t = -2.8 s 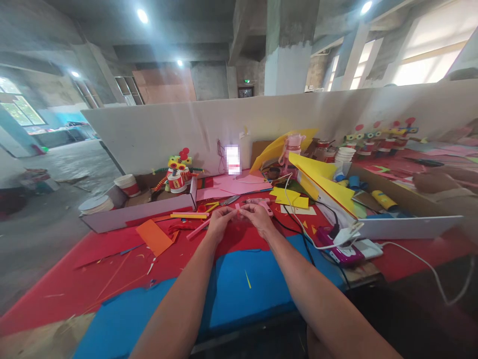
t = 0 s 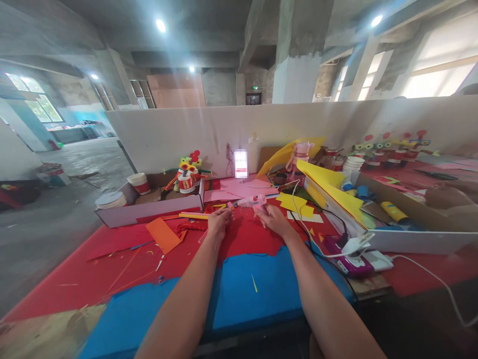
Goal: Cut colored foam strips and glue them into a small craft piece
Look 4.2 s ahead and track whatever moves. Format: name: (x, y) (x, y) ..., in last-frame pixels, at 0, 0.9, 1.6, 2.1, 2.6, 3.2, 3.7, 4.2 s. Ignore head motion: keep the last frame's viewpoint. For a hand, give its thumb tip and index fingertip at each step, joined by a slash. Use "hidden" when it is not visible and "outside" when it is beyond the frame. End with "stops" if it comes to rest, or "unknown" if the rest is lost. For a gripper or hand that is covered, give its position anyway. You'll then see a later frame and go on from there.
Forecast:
pink hot glue gun: (252, 201) (252, 203) (252, 203) (252, 203) (260, 201) (264, 205) (267, 208) (267, 208)
left hand: (234, 209)/(231, 210) (236, 209)/(233, 210) (236, 210)/(233, 211) (236, 210)/(233, 211) (236, 208)/(234, 208) (240, 210)/(237, 210) (247, 213)/(245, 215) (248, 213)/(244, 216)

